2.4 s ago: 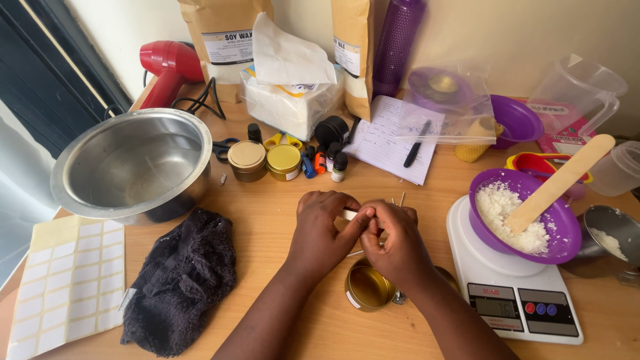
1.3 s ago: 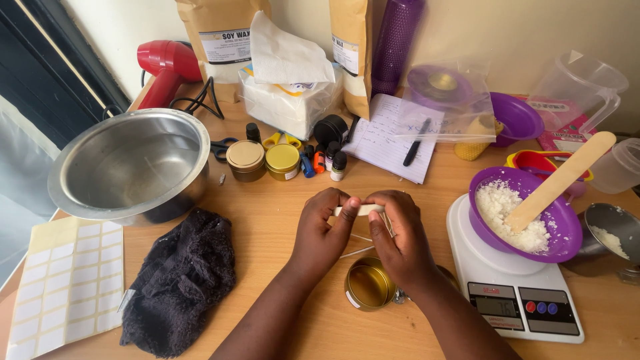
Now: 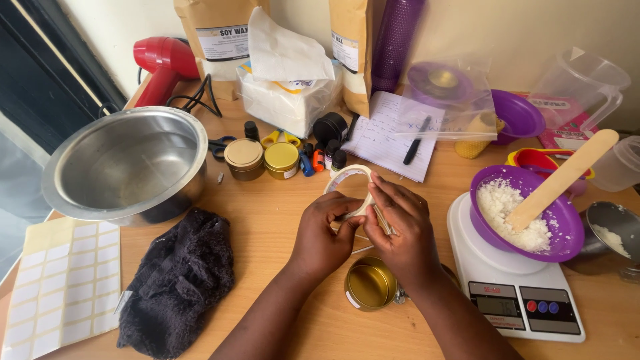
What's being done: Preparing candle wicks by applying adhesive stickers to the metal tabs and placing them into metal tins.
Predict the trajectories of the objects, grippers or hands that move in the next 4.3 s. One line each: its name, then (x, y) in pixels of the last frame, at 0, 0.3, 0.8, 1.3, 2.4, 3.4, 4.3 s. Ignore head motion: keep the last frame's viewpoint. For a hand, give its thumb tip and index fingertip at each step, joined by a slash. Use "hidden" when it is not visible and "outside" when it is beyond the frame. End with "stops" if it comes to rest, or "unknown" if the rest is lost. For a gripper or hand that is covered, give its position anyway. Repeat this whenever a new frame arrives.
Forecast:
roll of white adhesive tape: (351, 192) (355, 195) (364, 210) (364, 187) (380, 228) stops
left hand: (367, 214)/(370, 206) (369, 215)/(373, 207) (350, 218)/(361, 213) (356, 205)/(361, 189) (364, 237)/(370, 238) (357, 236)/(362, 238) (359, 235)/(364, 236)
right hand: (371, 209)/(368, 185) (381, 206)/(370, 186) (385, 202)/(376, 173) (372, 211)/(389, 172) (371, 222)/(374, 227) stops

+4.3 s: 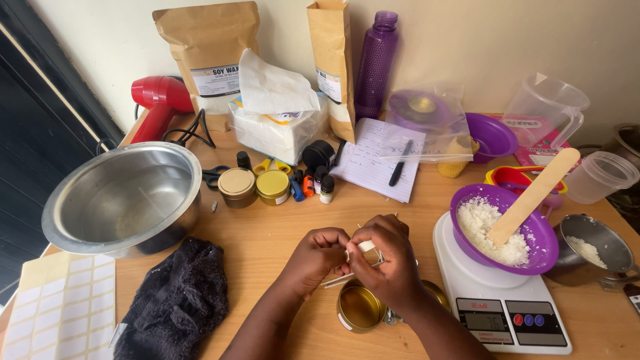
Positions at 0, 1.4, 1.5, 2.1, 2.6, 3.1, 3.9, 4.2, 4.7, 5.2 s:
roll of white adhesive tape: (364, 249) (364, 248) (361, 249) (358, 252) (363, 251) (357, 255) (358, 248) (360, 249) (360, 248) (361, 225)
left hand: (347, 256)/(352, 258) (349, 256)/(344, 262) (351, 262)/(349, 260) (345, 261)/(344, 260) (350, 261)/(345, 267) (347, 258)/(352, 263) (351, 251)/(343, 268) (343, 258)/(357, 259) (353, 253)/(349, 264) (354, 240)/(356, 243)
right hand: (352, 245)/(355, 249) (351, 244)/(354, 251) (352, 242)/(353, 249) (353, 242)/(355, 251) (350, 247)/(353, 254) (356, 242)/(358, 251) (353, 242)/(355, 250) (357, 240)/(360, 250) (354, 244)/(357, 250) (392, 218)/(381, 215)

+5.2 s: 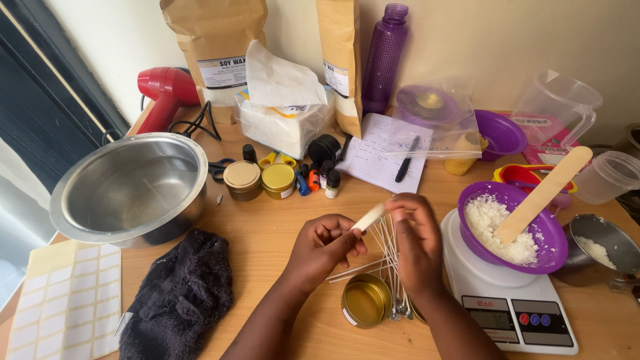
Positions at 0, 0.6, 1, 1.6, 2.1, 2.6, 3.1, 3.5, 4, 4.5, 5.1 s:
roll of white adhesive tape: (367, 219) (338, 199) (336, 200) (338, 199) (346, 204) (344, 204) (346, 206) (346, 208) stops
candle wick with metal tab: hidden (382, 225) (394, 197) (373, 221) (377, 220) (372, 221) (382, 223) (380, 226) stops
left hand: (360, 234)/(361, 237) (342, 219)/(346, 209) (342, 219)/(346, 208) (351, 223)/(348, 203) (361, 228)/(364, 213) (357, 226)/(361, 211) (364, 229)/(363, 213) (361, 228)/(360, 213) stops
right hand: (400, 212)/(388, 208) (379, 232)/(388, 227) (394, 208)/(394, 205) (366, 222)/(366, 211) (366, 222)/(368, 202) (364, 225)/(367, 202) (373, 220)/(376, 208) (370, 223)/(369, 201) stops

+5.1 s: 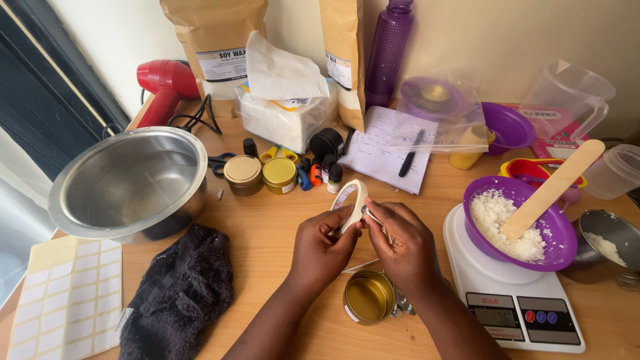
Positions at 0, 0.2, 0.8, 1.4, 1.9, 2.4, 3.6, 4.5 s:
right hand: (370, 218)/(367, 198) (368, 219)/(363, 200) (369, 219)/(364, 199) (375, 216)/(370, 200) (370, 220)/(363, 202) (368, 220)/(361, 205) (366, 222)/(358, 207) (364, 226)/(356, 209)

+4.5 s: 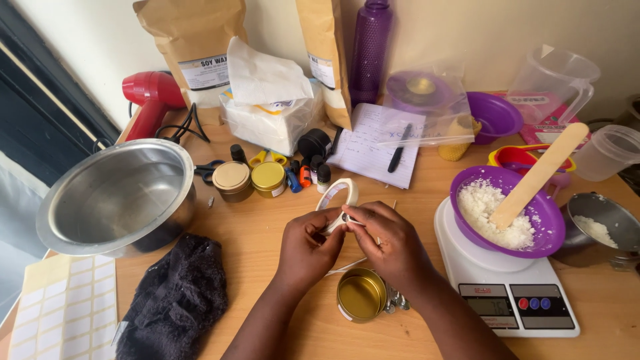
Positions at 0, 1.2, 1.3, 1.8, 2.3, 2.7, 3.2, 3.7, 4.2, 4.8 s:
candle wick with metal tab: (358, 223) (351, 226) (358, 220) (382, 222) (405, 238) (432, 257) stops
left hand: (343, 227)/(346, 215) (338, 225)/(347, 210) (339, 224)/(349, 208) (337, 225)/(340, 201) (346, 225)/(350, 210) (346, 226)/(355, 209) (348, 231)/(359, 221) (346, 229)/(356, 222) stops
right hand: (349, 224)/(339, 209) (346, 226)/(337, 213) (350, 220)/(343, 205) (380, 228)/(382, 213) (365, 213)/(366, 204) (354, 217)/(351, 210) (359, 218)/(360, 219) (356, 222)/(359, 222) (353, 217)/(352, 214) (353, 222)/(354, 223)

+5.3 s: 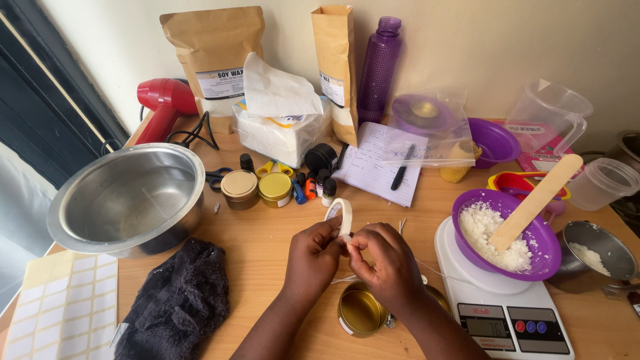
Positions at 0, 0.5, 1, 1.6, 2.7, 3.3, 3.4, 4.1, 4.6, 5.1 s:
roll of white adhesive tape: (339, 220) (354, 233) (351, 232) (359, 236) (359, 232) (364, 232) (359, 231) (347, 223) (348, 230) (350, 229)
left hand: (346, 238)/(351, 222) (360, 238)/(368, 232) (356, 235)/(365, 226) (359, 237)/(367, 228) (357, 239)/(364, 229) (368, 258)/(367, 237) (369, 254)/(369, 261) (363, 236)/(349, 251) (363, 241)/(357, 247) (362, 236)/(354, 244)
right hand: (354, 247)/(354, 248) (365, 235)/(365, 231) (360, 239)/(361, 225) (358, 237)/(365, 226) (353, 238)/(354, 223) (367, 229)/(365, 224) (368, 229)/(365, 224) (377, 236)/(376, 231) (403, 215)/(406, 205) (400, 220)/(399, 214)

